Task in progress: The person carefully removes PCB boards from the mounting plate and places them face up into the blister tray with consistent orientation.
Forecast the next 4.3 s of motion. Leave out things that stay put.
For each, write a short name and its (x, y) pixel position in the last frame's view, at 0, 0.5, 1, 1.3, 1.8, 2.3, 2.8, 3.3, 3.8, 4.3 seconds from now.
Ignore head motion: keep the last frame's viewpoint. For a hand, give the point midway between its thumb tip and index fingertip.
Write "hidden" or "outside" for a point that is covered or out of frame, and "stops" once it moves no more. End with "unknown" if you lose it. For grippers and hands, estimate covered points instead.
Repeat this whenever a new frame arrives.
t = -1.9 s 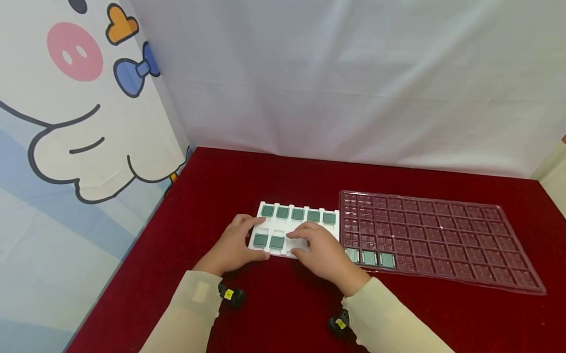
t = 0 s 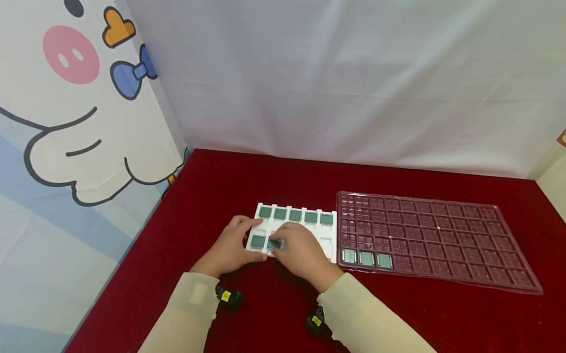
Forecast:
small green square PCB: (274, 244) (274, 244) (277, 244) (279, 245) (281, 246) (285, 247) (292, 248) (299, 248) (309, 250) (320, 250)
right hand: (268, 240) (268, 240) (270, 241) (272, 242) (275, 244) (280, 245) (286, 245) (292, 246) (302, 248) (313, 248)

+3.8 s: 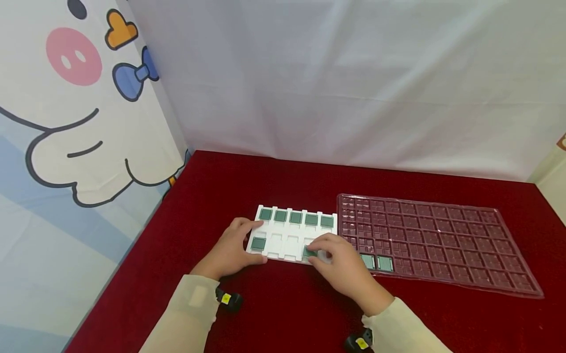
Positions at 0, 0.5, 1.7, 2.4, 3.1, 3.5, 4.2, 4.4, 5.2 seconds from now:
small green square PCB: (310, 252) (321, 252) (343, 253) (356, 253) (369, 254) (376, 256) (386, 260) stops
right hand: (302, 250) (313, 250) (333, 250) (346, 250) (359, 252) (365, 253) (373, 256) stops

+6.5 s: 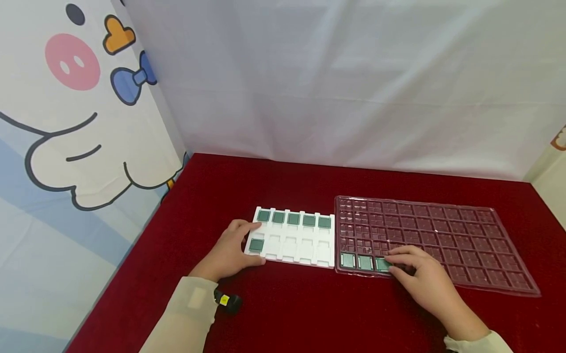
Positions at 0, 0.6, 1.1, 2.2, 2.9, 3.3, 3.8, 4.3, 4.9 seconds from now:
small green square PCB: (385, 264) (385, 264) (385, 264) (386, 265) (393, 258) (399, 255) (404, 262) (408, 267) (406, 268)
right hand: (377, 258) (374, 257) (372, 261) (376, 258) (377, 246) (382, 243) (389, 250) (392, 255) (391, 256)

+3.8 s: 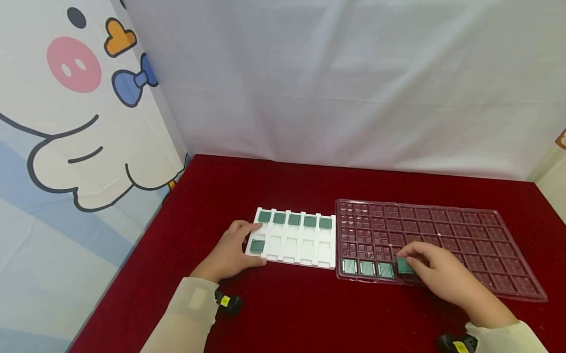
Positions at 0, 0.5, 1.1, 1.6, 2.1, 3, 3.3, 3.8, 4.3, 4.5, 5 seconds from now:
right hand: (390, 253) (393, 258) (392, 259) (390, 259) (390, 260) (370, 250) (359, 245) (341, 242) (322, 240) (313, 240) (296, 240)

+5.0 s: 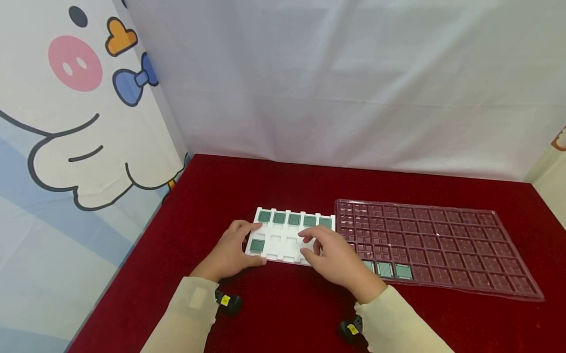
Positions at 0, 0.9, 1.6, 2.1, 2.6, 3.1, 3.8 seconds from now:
right hand: (296, 240) (275, 241) (262, 242) (256, 241) stops

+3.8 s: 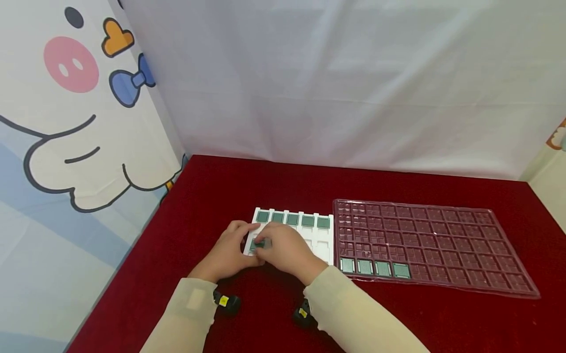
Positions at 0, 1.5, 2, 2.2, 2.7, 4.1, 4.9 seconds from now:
small green square PCB: (258, 243) (285, 252) (301, 252) (306, 251) (320, 252) (347, 256) (362, 258)
right hand: (254, 243) (281, 251) (296, 251) (301, 251) (313, 252) (338, 254) (353, 257)

